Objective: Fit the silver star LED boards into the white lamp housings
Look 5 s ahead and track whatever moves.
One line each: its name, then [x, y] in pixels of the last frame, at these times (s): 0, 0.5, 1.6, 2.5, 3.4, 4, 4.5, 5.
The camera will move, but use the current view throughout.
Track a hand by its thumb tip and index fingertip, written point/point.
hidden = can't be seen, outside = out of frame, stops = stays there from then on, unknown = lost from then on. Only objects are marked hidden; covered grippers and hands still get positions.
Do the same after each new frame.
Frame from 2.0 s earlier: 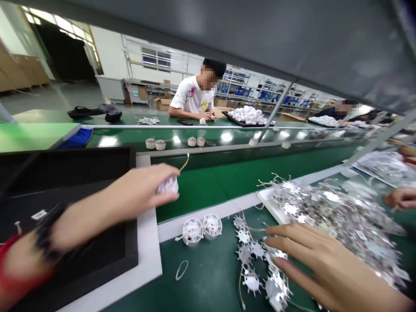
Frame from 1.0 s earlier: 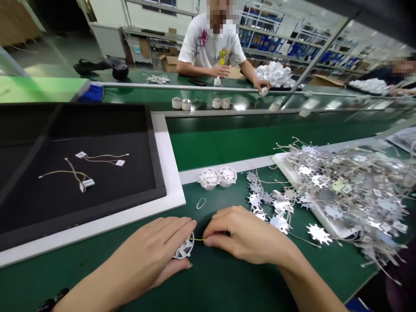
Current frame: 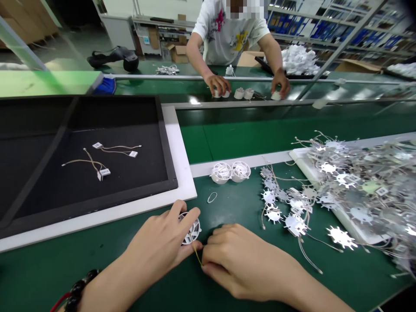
white round lamp housing with wire: [190, 228] [186, 229] [192, 228] [182, 241] [182, 241] [182, 241] [182, 241] [191, 231]
silver star LED board: hidden hidden [244, 214] [197, 231] [202, 245] [196, 233] [195, 238] [208, 217]
left hand: [185, 237]/[192, 216] [187, 230]/[190, 216] [192, 236]/[189, 205] [192, 241]/[207, 214] [198, 255]/[222, 221] [197, 243]/[205, 205] [198, 236]/[203, 242] [178, 244]/[197, 218]
right hand: [204, 268]/[215, 275] [240, 211]/[239, 209] [251, 215]/[252, 220] [206, 237]/[203, 235] [211, 241]/[196, 217] [193, 255]/[197, 250] [192, 253]/[199, 256] [210, 219]/[224, 236]

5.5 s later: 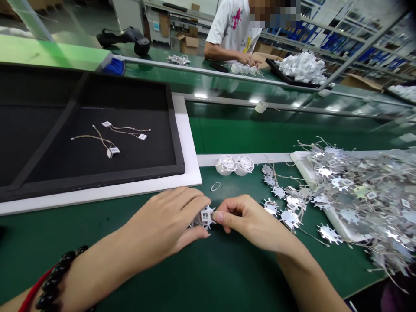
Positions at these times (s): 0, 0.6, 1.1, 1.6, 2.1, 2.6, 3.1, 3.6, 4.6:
white round lamp housing with wire: [200, 218] [200, 218] [200, 217] [200, 218] [200, 217] [200, 219] [204, 215] [203, 215] [211, 199]
left hand: [204, 225]/[206, 207] [199, 229]/[200, 211] [195, 226]/[203, 213] [196, 228]/[203, 209] [194, 226]/[203, 208] [191, 228]/[200, 213] [203, 227]/[209, 207] [202, 226]/[209, 206] [193, 207]/[217, 209]
right hand: [205, 215]/[223, 230] [201, 220]/[223, 233] [203, 217]/[222, 232] [204, 217]/[222, 231] [204, 217]/[222, 231] [205, 217]/[224, 232] [218, 205]/[222, 220] [219, 212]/[218, 219] [228, 210]/[225, 222]

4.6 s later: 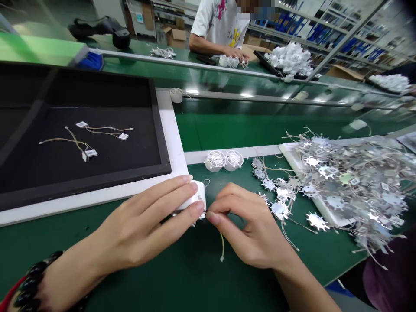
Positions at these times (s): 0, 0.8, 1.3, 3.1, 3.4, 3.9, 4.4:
white round lamp housing with wire: [194, 200] [193, 203] [194, 206] hidden [183, 210] [179, 215] [181, 210]
silver star LED board: [197, 217] [196, 219] [193, 220] [180, 221] [182, 206] [179, 211] [182, 206]
left hand: [175, 210]/[200, 210] [177, 208]/[196, 204] [183, 215]/[198, 205] unknown
right hand: [212, 210]/[209, 223] [205, 223]/[211, 228] [212, 211]/[214, 223] [210, 212]/[217, 221] [253, 197]/[225, 192] [200, 218]/[194, 210] [206, 206]/[202, 212]

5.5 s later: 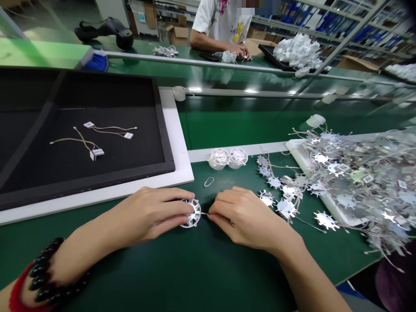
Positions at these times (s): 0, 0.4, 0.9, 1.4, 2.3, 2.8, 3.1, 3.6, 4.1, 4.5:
white round lamp housing with wire: [189, 212] [188, 214] [176, 216] [150, 218] hidden hidden [135, 216] stops
silver star LED board: [190, 211] [189, 212] [176, 214] [152, 217] hidden hidden [135, 215] stops
white round lamp housing with wire: [219, 158] [219, 158] [218, 159] [211, 168] [258, 163] [211, 220] [208, 227] [206, 211] [213, 221] [218, 215]
white round lamp housing with wire: [237, 157] [237, 157] hidden hidden [243, 176] stops
left hand: [186, 214]/[191, 215] [186, 226]/[194, 215] [179, 220]/[188, 205] [157, 220]/[175, 202] [167, 220]/[178, 210] [193, 233]/[197, 194] [210, 249]/[217, 195] [194, 216]/[212, 186] [216, 235]/[220, 199] [207, 225]/[228, 205]
right hand: [210, 213]/[214, 219] [208, 215]/[211, 218] [217, 161]/[219, 150] [218, 163]/[215, 166] [278, 149]/[268, 155] [222, 205]/[217, 216] [216, 222]/[212, 231] [222, 233]/[211, 239] [235, 245]/[224, 248] [275, 214]/[263, 204]

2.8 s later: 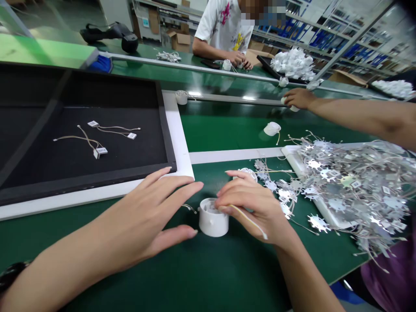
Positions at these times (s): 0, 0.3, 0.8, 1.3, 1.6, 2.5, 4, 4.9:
white round lamp housing with wire: [214, 217] [210, 224] [209, 209] [214, 219] [218, 216] [213, 232] stops
silver star LED board: [263, 200] [263, 200] [263, 200] [263, 200] [268, 202] [257, 215] [225, 218] [220, 216]
left hand: [196, 231]/[200, 194] [211, 247]/[219, 194] [195, 215]/[214, 186] [216, 234]/[220, 199] [207, 226]/[228, 205] [226, 229]/[237, 197] [227, 226]/[235, 210] [227, 202]/[228, 193]
right hand: [224, 204]/[218, 214] [218, 219]/[214, 227] [224, 230]/[213, 235] [235, 242]/[224, 245] [272, 215]/[260, 206] [246, 226]/[252, 196] [253, 220]/[261, 219] [237, 212]/[235, 229]

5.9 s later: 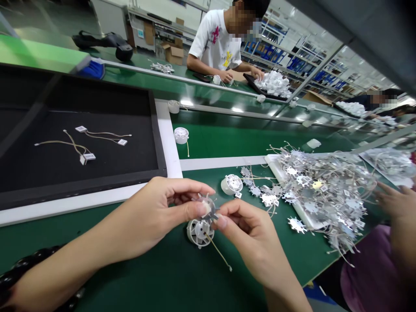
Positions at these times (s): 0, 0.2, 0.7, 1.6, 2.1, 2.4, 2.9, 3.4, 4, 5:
silver star LED board: [208, 209] [208, 208] [205, 212] [204, 229] [205, 230] [203, 230] [202, 235] [204, 230] stops
left hand: [216, 202]/[217, 196] [215, 204]/[214, 197] [209, 201]/[211, 202] [195, 239]/[197, 233] [192, 235]/[197, 237] [192, 236]/[194, 239] [188, 243]/[191, 240] [195, 244]/[207, 222] [201, 240]/[209, 226] [199, 249]/[215, 218]
right hand: [213, 215]/[213, 226] [212, 218]/[211, 221] [211, 211]/[209, 227] [208, 224]/[218, 241] [209, 231]/[221, 256] [208, 232]/[219, 254] [215, 241]/[210, 252] [222, 236]/[211, 239] [221, 236]/[210, 232] [222, 234]/[214, 234]

